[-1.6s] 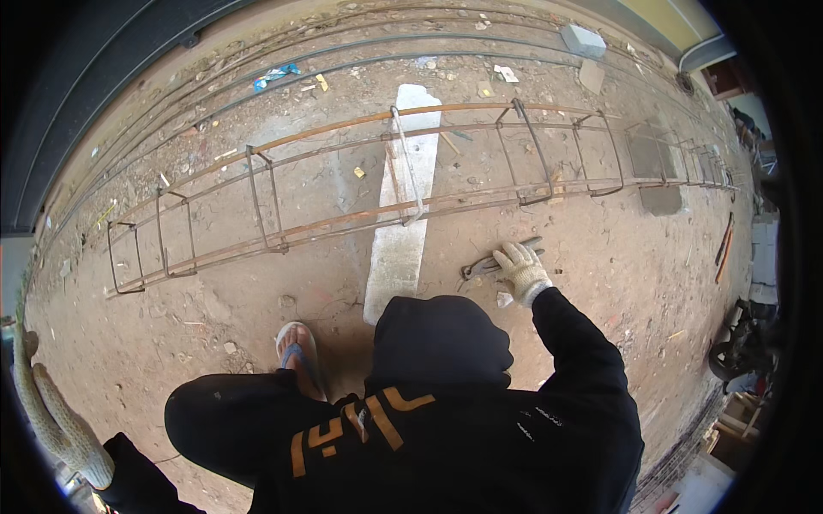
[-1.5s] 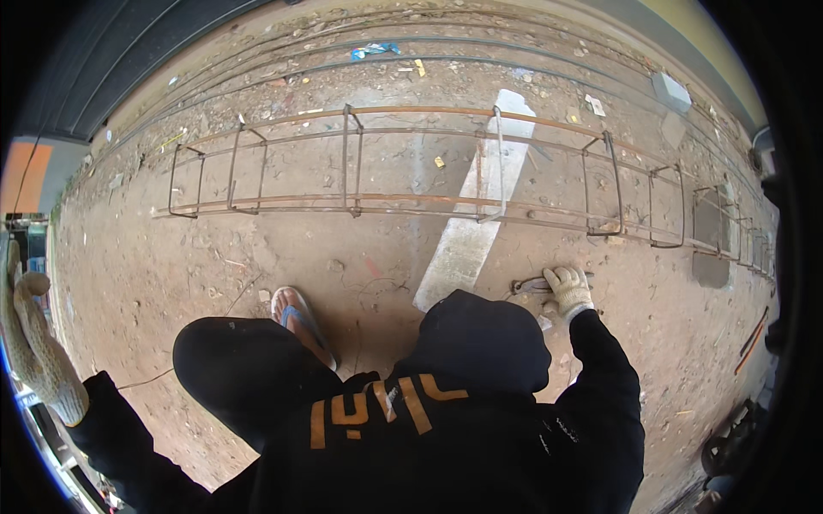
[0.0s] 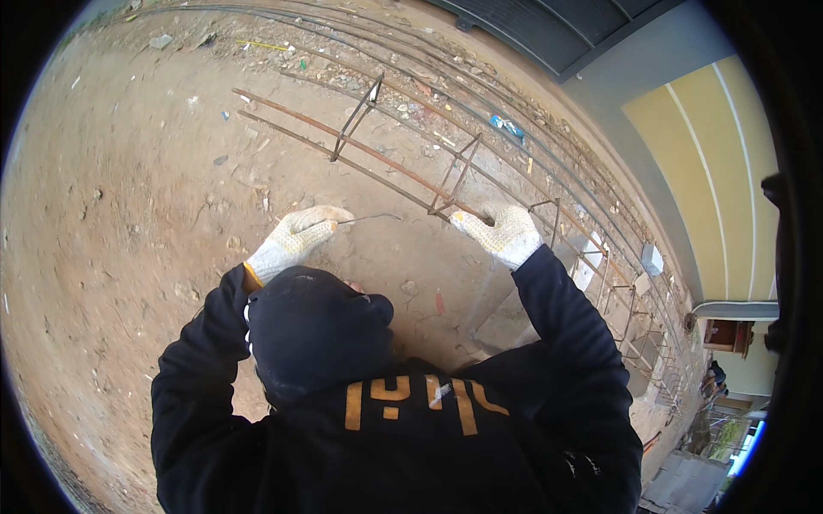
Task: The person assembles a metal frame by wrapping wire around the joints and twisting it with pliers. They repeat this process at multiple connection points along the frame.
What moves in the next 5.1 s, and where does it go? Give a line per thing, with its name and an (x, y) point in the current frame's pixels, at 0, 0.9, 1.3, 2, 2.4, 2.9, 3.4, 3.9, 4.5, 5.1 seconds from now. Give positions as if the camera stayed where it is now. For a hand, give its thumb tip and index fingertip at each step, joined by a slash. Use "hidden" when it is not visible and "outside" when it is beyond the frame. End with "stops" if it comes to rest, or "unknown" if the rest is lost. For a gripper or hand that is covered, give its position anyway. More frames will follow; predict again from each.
length of thin tie wire: (347, 221) (433, 206) (431, 207) (448, 199) (443, 211) (442, 216) (444, 217) (444, 205) (443, 203) (438, 207)
left hand: (335, 226)/(343, 229) (434, 199)/(441, 197) (435, 203)/(438, 207) (437, 205)/(443, 207) (443, 211)/(440, 214) (437, 216)/(438, 214) (444, 211)/(442, 214) (450, 205)/(441, 215) (448, 200)/(441, 211) (429, 205)/(417, 207)
right hand: (458, 217)/(480, 227) (458, 203)/(483, 229) (455, 202)/(480, 229) (475, 160)/(471, 158) (462, 236)/(452, 214) (458, 259)/(442, 238) (462, 252)/(442, 234) (454, 216)/(469, 190) (459, 201)/(462, 199) (454, 208)/(456, 212)

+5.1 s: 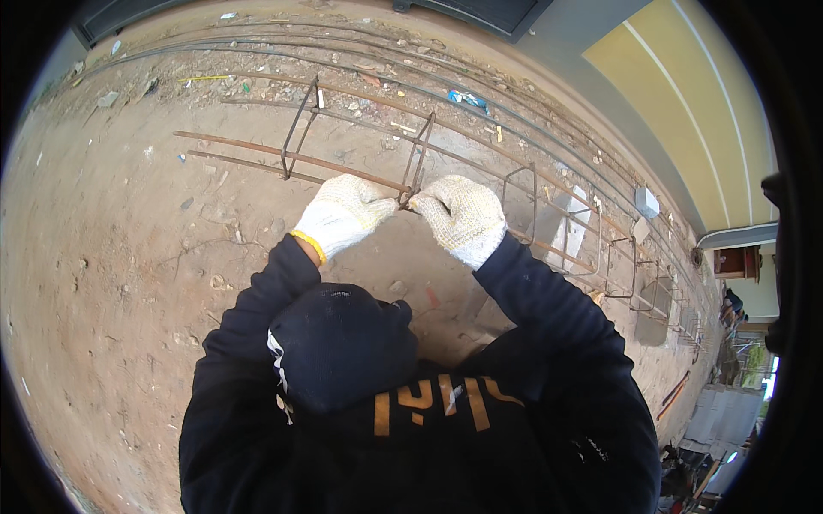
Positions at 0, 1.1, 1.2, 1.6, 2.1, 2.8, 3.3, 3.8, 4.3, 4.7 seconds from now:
pliers with gray and orange handles: hidden hidden hidden hidden hidden hidden (531, 328) (626, 396) (460, 260) (450, 269)
length of thin tie wire: (405, 202) (418, 103) (419, 107) (430, 118) (255, 215) (483, 341) (423, 369) stops
left hand: (390, 204)/(379, 209) (398, 192)/(416, 193) (408, 195)/(420, 195) (389, 211)/(393, 218) (398, 209)/(398, 217) (387, 327)/(383, 290) (383, 310)/(384, 262) (379, 287)/(374, 292) (427, 279)/(465, 274) (451, 288)/(483, 292)
right hand: (416, 202)/(421, 204) (439, 134)/(424, 143) (440, 138)/(424, 144) (447, 144)/(432, 152) (376, 282)/(361, 273) (577, 334)/(572, 336) (536, 345)/(543, 328) (603, 423)/(612, 407) (511, 354)/(497, 328) (444, 336)/(451, 315)

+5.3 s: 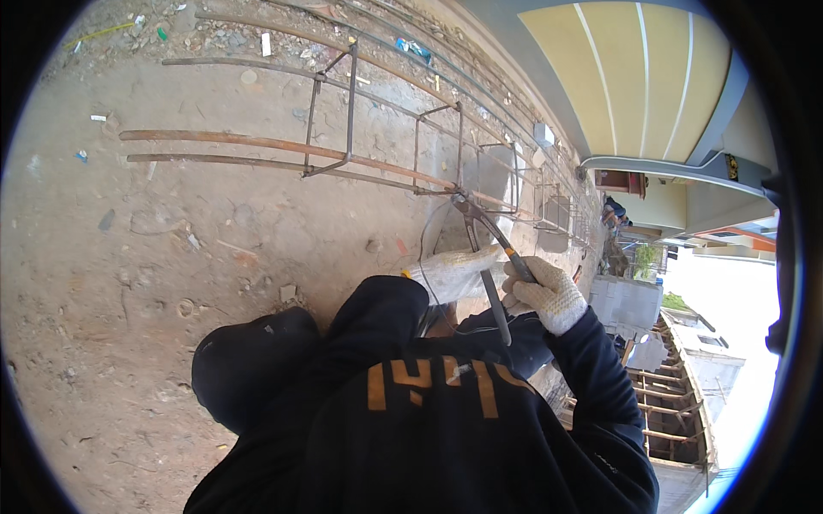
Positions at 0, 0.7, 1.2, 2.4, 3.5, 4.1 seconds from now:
pliers with gray and orange handles: (489, 244) (471, 254) (488, 248) stops
left hand: (488, 257)/(495, 268) (468, 249)/(487, 228) (491, 199)/(499, 198) (488, 205)/(490, 183) (489, 196)/(506, 188) (490, 194)/(500, 189)
right hand: (518, 287)/(509, 272) (476, 308)/(496, 273) (490, 314)/(506, 287) (537, 334)/(532, 324) (510, 297)/(509, 303) (516, 288)/(505, 313)

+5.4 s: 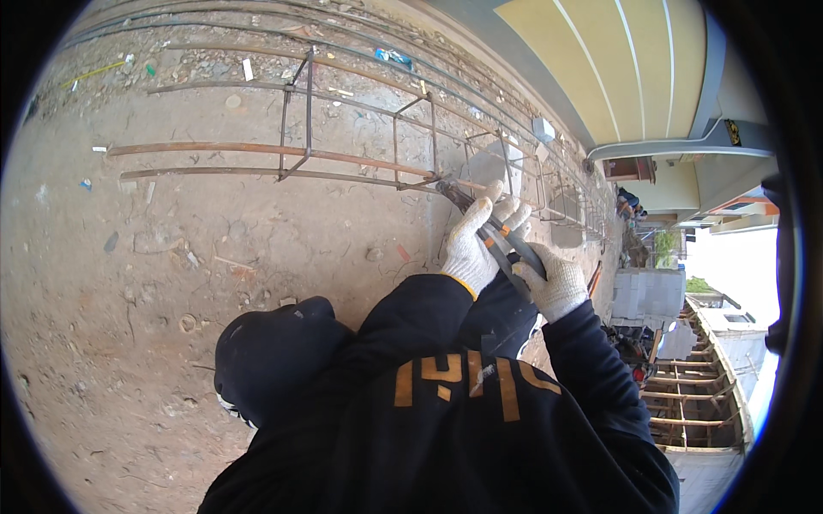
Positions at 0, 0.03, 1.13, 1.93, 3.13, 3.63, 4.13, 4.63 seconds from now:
left hand: (484, 200)/(496, 186) (485, 200)/(497, 187) (488, 208)/(504, 198) (481, 191)/(494, 206) (494, 206)/(494, 202) (478, 211)/(492, 190) (468, 204)/(494, 195) (472, 204)/(486, 194)
right hand: (516, 270)/(523, 253) (516, 272)/(524, 252) (529, 256)/(520, 262) (512, 285)/(532, 244) (508, 279)/(520, 266) (514, 267)/(515, 261) (527, 260)/(528, 253) (519, 270)/(518, 261)

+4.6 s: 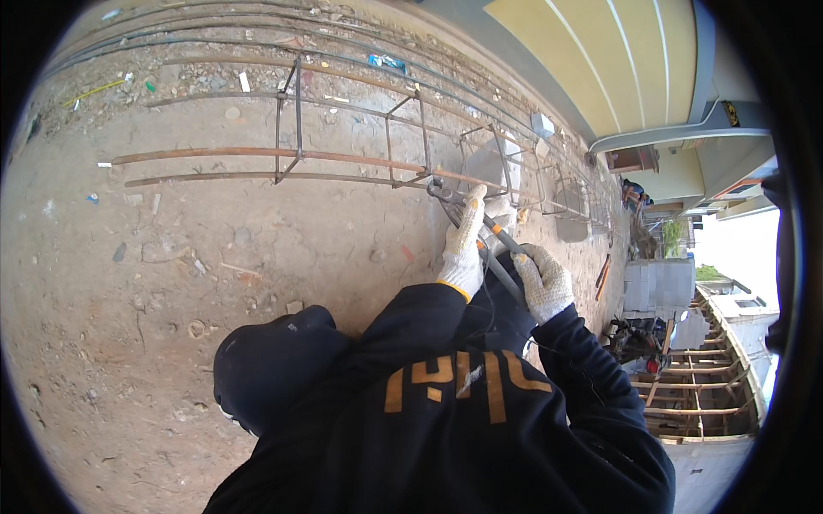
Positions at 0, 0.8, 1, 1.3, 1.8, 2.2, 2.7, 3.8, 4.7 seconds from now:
pliers with gray and orange handles: (485, 233) (481, 229) (482, 230) (486, 227) (490, 223) (491, 229) (480, 227) (427, 263) (483, 264)
length of thin tie wire: (489, 302) (489, 302) (489, 302) (489, 302) (489, 302) (489, 302) (489, 302) (414, 287) (450, 278)
left hand: (468, 199)/(482, 188) (450, 188)/(476, 181) (447, 182)/(484, 186) (465, 183)/(481, 199) (481, 187)/(487, 196) (487, 207)/(487, 206) (473, 202)/(480, 199) (420, 309)/(408, 311) (479, 310)/(475, 315)
right hand: (520, 262)/(519, 252) (522, 256)/(521, 250) (513, 270)/(517, 252) (493, 281)/(514, 257) (506, 282)/(527, 235) (501, 277)/(507, 278) (494, 275)/(498, 288) (426, 279)/(415, 277) (458, 303)/(457, 253)

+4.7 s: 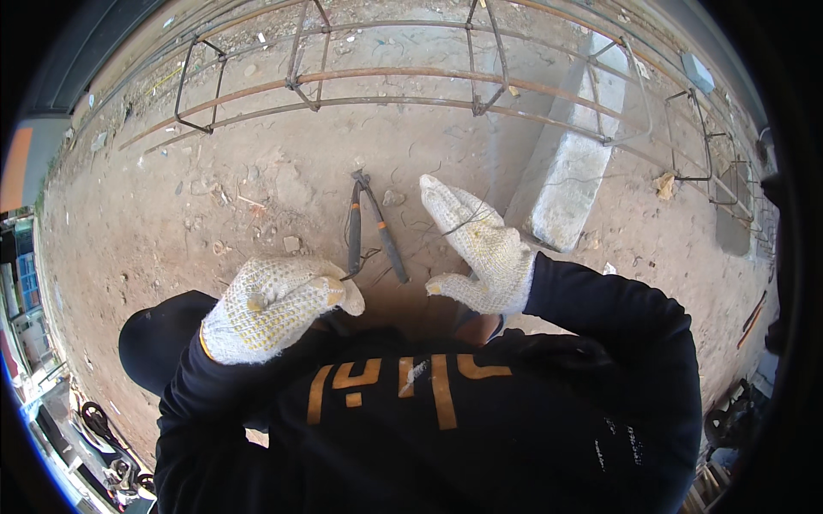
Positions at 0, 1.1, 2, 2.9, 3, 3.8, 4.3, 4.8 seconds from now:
length of thin tie wire: (409, 240) (411, 231) (568, 197) (486, 188) (481, 188) (469, 164) (471, 138) (462, 185)
left hand: (337, 301)/(352, 309) (358, 255)/(359, 187) (447, 220)/(458, 192) (447, 208)/(451, 201) (448, 211)/(451, 207) (432, 202)/(446, 203) (426, 177)/(440, 169) (430, 156)/(464, 176)
right hand: (436, 285)/(426, 201) (472, 242)/(460, 220) (644, 218)/(577, 188) (529, 163)/(508, 147) (523, 164)/(503, 149) (520, 142)/(508, 128) (508, 163)/(496, 155) (528, 143)/(513, 126)

